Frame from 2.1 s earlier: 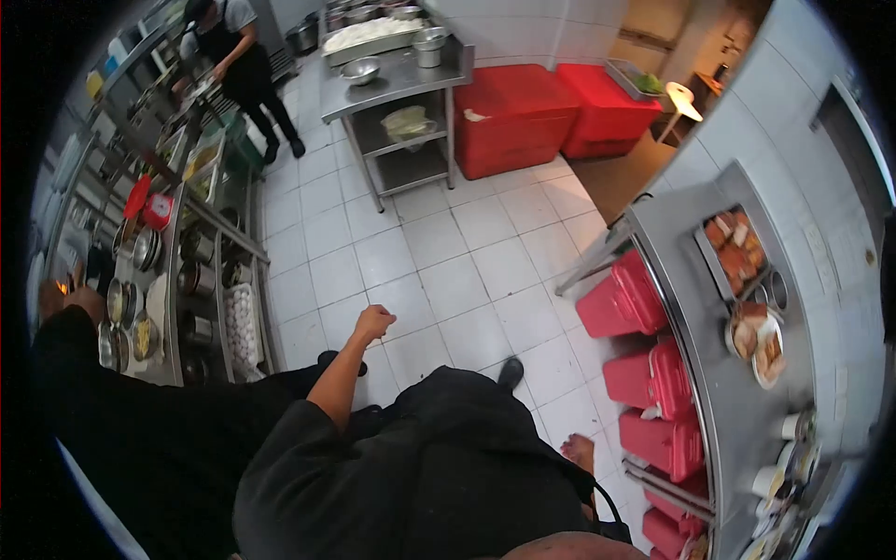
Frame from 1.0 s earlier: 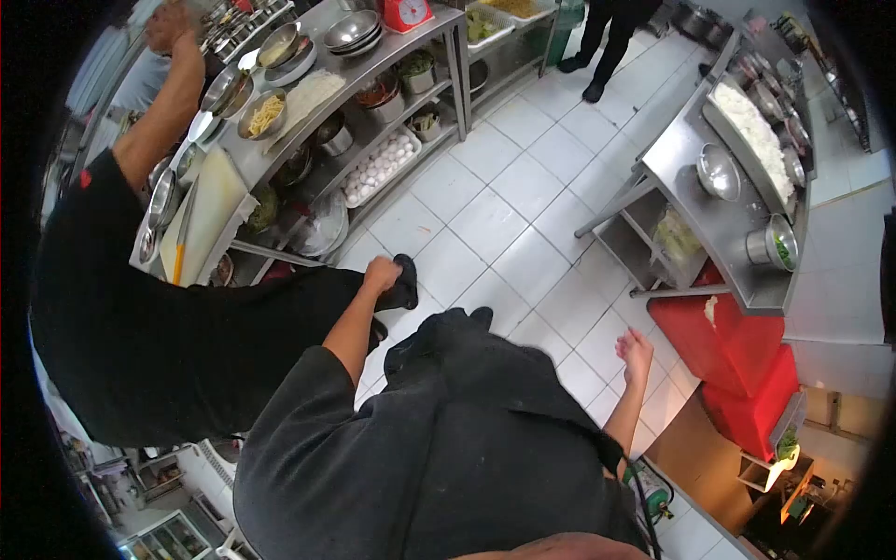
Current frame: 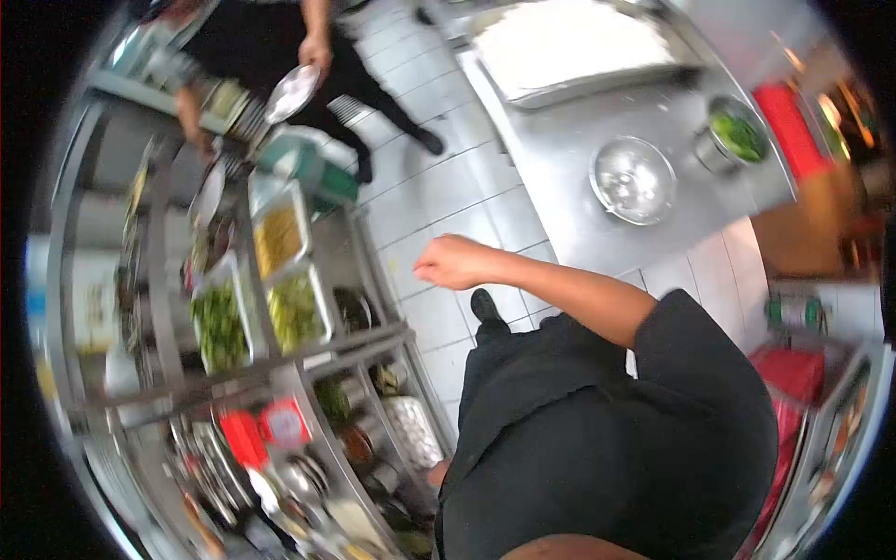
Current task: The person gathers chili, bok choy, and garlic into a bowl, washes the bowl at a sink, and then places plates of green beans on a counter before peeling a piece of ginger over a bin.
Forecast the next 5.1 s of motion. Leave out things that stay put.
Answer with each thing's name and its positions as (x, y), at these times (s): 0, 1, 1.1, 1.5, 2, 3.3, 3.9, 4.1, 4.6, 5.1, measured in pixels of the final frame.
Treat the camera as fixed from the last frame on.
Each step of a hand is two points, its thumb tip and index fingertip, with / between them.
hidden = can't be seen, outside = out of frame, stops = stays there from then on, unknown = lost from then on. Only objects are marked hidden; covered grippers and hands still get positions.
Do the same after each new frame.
left hand: (445, 452)/(441, 457) (328, 269)/(331, 270) (316, 264)/(320, 265) (272, 181)/(274, 180) (257, 120)/(258, 122) (230, 103)/(230, 107) (229, 82)/(230, 84) (225, 76)/(226, 78) (252, 30)/(253, 31) outside
right hand: (422, 278)/(426, 277) (370, 158)/(381, 158) (335, 155)/(345, 152) (290, 118)/(299, 115) (267, 67)/(269, 67) (312, 58)/(316, 57) (302, 29)/(305, 30) (310, 22)/(313, 23) (332, 5)/(334, 8) outside

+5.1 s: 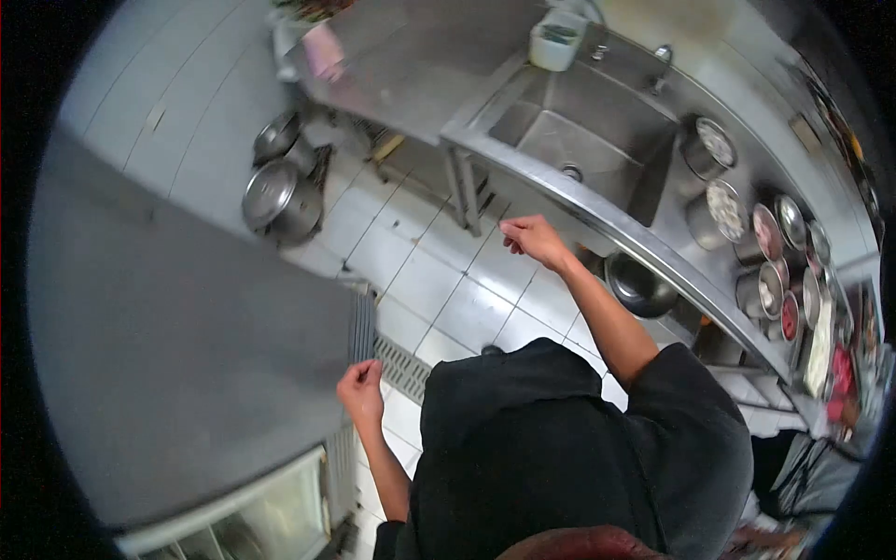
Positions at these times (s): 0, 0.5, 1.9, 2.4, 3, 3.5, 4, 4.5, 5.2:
steel mixing bowl: (819, 242) (819, 242) (819, 242) (819, 242) (819, 242) (819, 242) (819, 242) (825, 235) (785, 155)
left hand: (375, 367)/(373, 366) (401, 189)/(398, 190) (592, 116)/(591, 114) (521, 126)/(517, 126) (519, 127)/(516, 127) (521, 127)/(517, 126) (634, 115)/(634, 115) (621, 112)/(620, 109) (722, 121)/(715, 125)
right hand: (505, 228)/(503, 235) (606, 133)/(618, 133) (592, 146)/(595, 151) (599, 165)/(619, 170) (552, 183)/(551, 170) (575, 148)/(578, 153) (660, 185)/(656, 184) (817, 249)/(813, 254) (798, 177)/(797, 178)

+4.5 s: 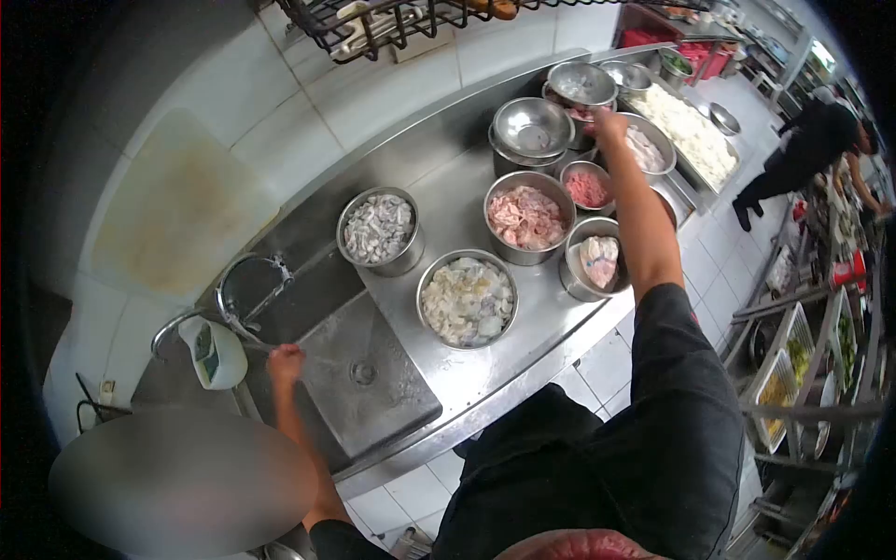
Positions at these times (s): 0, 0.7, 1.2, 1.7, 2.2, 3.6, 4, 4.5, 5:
steel mixing bowl: (581, 83) (412, 166) (299, 355) (302, 367) (315, 365) (307, 344) (306, 349) (309, 353) (317, 347)
left hand: (299, 355)/(296, 350) (322, 305)/(330, 301) (302, 387)/(296, 388) (285, 400)/(283, 398) (289, 381)/(287, 380) (280, 364)/(278, 364) (283, 374)/(290, 373) (287, 375)/(288, 377) (293, 354)/(288, 345)
right hand: (591, 108)/(591, 117) (471, 135)/(472, 132) (304, 353)/(282, 333) (297, 404)/(305, 398) (304, 399)/(317, 395) (306, 382)/(312, 377) (266, 383)/(273, 367) (276, 391)/(275, 386) (437, 206)/(443, 205)

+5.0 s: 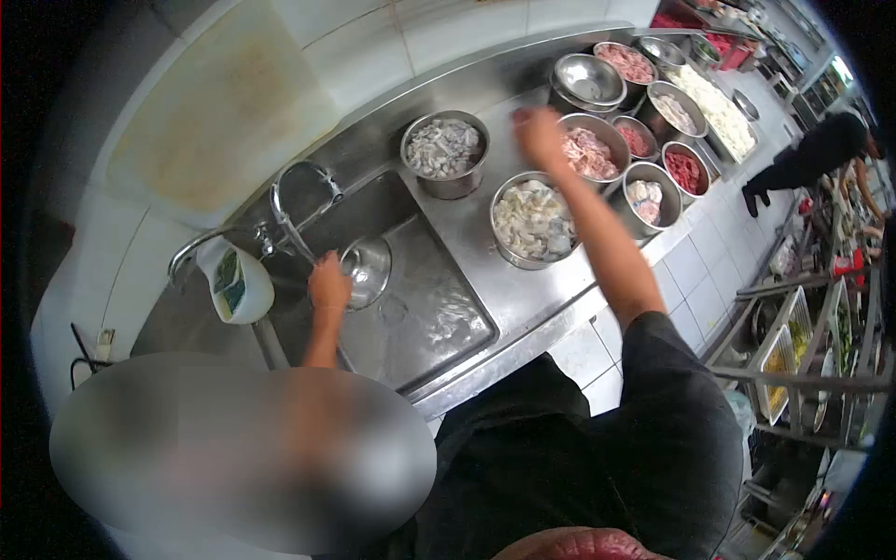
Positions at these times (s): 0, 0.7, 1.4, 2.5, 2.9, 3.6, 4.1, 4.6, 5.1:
steel mixing bowl: (361, 272) (354, 293) (294, 398) (361, 346) (356, 352) (338, 386) (311, 376) (324, 392) (325, 416)
steel mixing bowl: (589, 80) (595, 82) (335, 301) (312, 283) (345, 290) (397, 340) (357, 362) (330, 385) (330, 409)
left hand: (338, 275)/(334, 265) (339, 301)/(338, 293) (286, 418)/(279, 413) (340, 362)/(340, 361) (344, 370)/(341, 370) (334, 398)/(335, 387) (316, 407)/(313, 397) (344, 417)/(340, 422) (354, 443)/(349, 446)
right hand: (517, 128)/(520, 129) (622, 83)/(637, 82) (361, 299)/(360, 299) (337, 263)/(343, 255) (340, 271)/(341, 255) (411, 342)/(401, 334) (371, 348)/(372, 333) (322, 266)/(327, 263) (319, 205)/(343, 192)

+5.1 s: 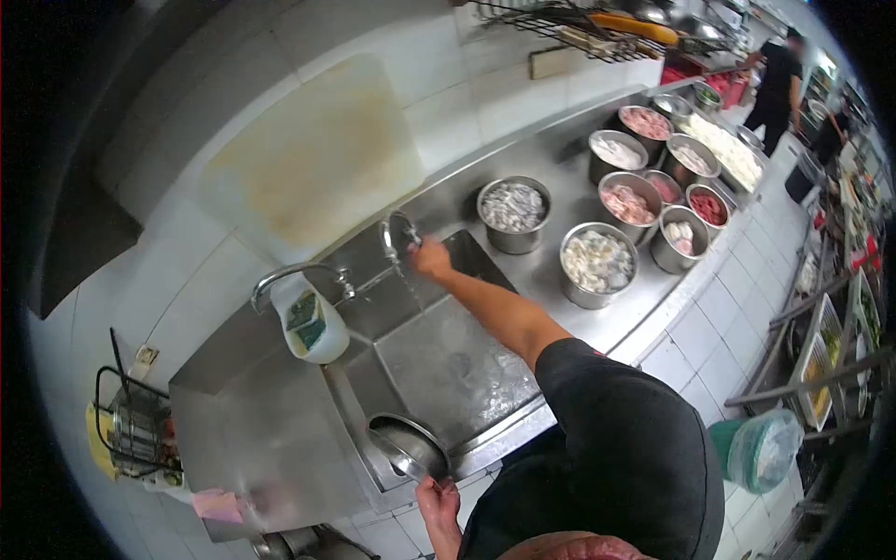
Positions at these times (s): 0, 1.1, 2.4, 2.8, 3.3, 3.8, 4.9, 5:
steel mixing bowl: (406, 449) (499, 377) (738, 301) (796, 308) (826, 267) (842, 261) (857, 221) (858, 215)
steel mixing bowl: (413, 441) (755, 271) (735, 303) (794, 310) (825, 269) (841, 262) (856, 221) (857, 216)
chrome gooseneck faucet: (399, 231) (441, 226) (441, 226) (441, 226) hidden hidden hidden hidden
left hand: (435, 476)/(430, 479) (530, 403)/(542, 389) (752, 308)/(742, 294) (779, 285)/(780, 287) (788, 258)/(784, 258) (821, 225)/(818, 227) (858, 220)/(857, 221) (858, 216)/(856, 215)
right hand: (406, 254)/(427, 245) (779, 278)/(781, 254) (781, 308)/(770, 299) (815, 322)/(813, 321) (836, 272)/(832, 272) (852, 259)/(850, 261) (864, 277)/(863, 280) (866, 277)/(865, 280)

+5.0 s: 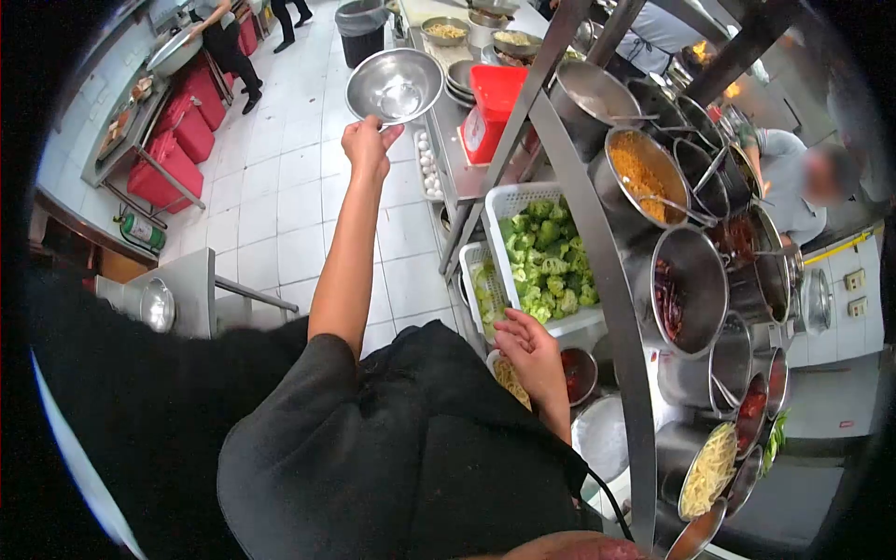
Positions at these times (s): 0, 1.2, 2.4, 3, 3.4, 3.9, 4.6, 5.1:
steel mixing bowl: (395, 87) (479, 76) stops
steel mixing bowl: (395, 90) (479, 80) (479, 80) (479, 80) (479, 80) (479, 80) hidden hidden
left hand: (379, 119)/(375, 120) (352, 47)/(353, 50) (273, 56)/(273, 57) (355, 4)/(354, 6) (357, 12)/(358, 14) (363, 17)/(363, 19) (365, 15)/(365, 18) outside/(371, 2)
right hand: (498, 337)/(505, 313) (329, 86)/(326, 91) outside outside outside outside (569, 65)/(567, 67) (562, 73)/(561, 78)

